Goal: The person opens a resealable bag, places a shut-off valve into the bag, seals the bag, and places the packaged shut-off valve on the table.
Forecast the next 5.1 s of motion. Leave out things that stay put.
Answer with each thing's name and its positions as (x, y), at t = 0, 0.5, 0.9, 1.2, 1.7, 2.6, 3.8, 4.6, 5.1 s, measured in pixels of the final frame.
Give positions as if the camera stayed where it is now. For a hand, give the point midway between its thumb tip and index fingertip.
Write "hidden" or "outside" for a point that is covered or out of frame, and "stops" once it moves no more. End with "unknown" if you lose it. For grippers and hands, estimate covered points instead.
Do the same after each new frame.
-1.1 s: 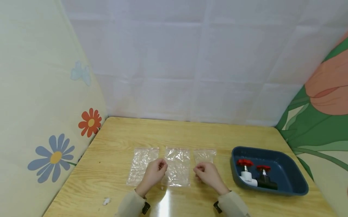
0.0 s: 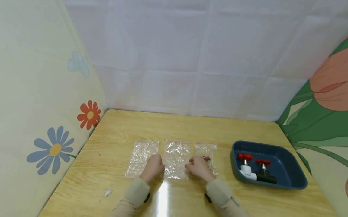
clear resealable plastic bag: (177, 160) (177, 160) (175, 159) (176, 159) (175, 156) (179, 153) (181, 154) (179, 156) (179, 157)
left hand: (161, 168) (162, 168) (162, 169) (162, 169) (162, 165) (165, 162) (167, 164) (165, 142) (166, 147)

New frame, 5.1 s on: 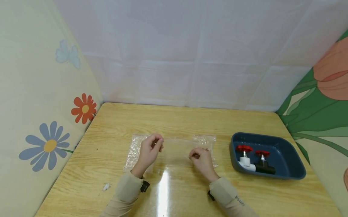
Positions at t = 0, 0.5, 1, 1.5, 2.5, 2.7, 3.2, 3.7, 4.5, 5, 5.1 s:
clear resealable plastic bag: (178, 152) (179, 153) (180, 154) (181, 154) (178, 158) (178, 157) (176, 157) stops
left hand: (164, 142) (165, 145) (165, 147) (166, 149) (176, 152) (178, 152) (179, 152) (178, 151) stops
right hand: (192, 158) (194, 156) (198, 147) (197, 149) (194, 151) (194, 151) (192, 149) (194, 143) (185, 152) (187, 155) (188, 156)

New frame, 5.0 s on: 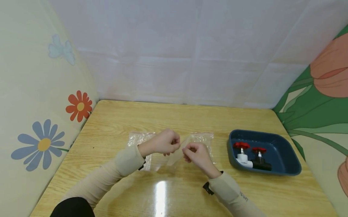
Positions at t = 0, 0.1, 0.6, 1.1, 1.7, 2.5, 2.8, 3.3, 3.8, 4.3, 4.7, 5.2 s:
clear resealable plastic bag: (174, 157) (174, 157) (175, 157) (176, 157) (179, 157) (184, 155) (185, 152) (182, 152) (180, 155) (178, 150) stops
left hand: (179, 149) (179, 148) (176, 146) (176, 146) (173, 143) (176, 145) (180, 146) (178, 149) (171, 159) (170, 144) (170, 139) (173, 139)
right hand: (185, 153) (186, 154) (190, 155) (193, 152) (199, 152) (197, 153) (194, 154) (191, 154) (191, 153) (187, 156) (183, 158) (183, 157)

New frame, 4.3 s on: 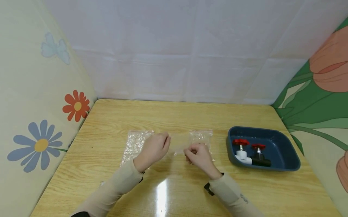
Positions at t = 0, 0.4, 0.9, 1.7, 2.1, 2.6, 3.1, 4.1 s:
left hand: (168, 142) (168, 138) (172, 138) (166, 140) (166, 138) stops
right hand: (186, 155) (182, 157) (182, 155) (187, 154) (201, 152) (222, 148) (234, 144) (256, 137)

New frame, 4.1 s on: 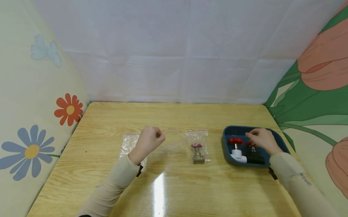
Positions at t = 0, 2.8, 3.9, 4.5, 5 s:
black shut-off valve with red handwheel: (253, 153) (260, 155) (262, 151) (257, 145) (249, 139)
right hand: (250, 136) (261, 151) (265, 146) (259, 141) (251, 134)

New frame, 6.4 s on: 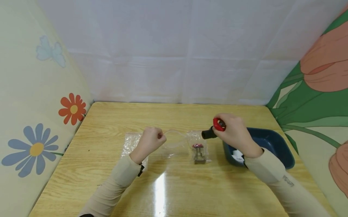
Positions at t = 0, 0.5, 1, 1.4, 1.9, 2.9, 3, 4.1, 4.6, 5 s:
black shut-off valve with red handwheel: (215, 130) (200, 132) (188, 130) (185, 130) (182, 130) (178, 137) (177, 137) (175, 144) (174, 147) (174, 148)
left hand: (162, 140) (162, 141) (163, 140) (162, 139) (164, 139) (166, 140) (166, 140) (170, 139) stops
right hand: (217, 124) (201, 125) (188, 125) (185, 123) (182, 124) (177, 134) (176, 135) (174, 145) (173, 148) (173, 149)

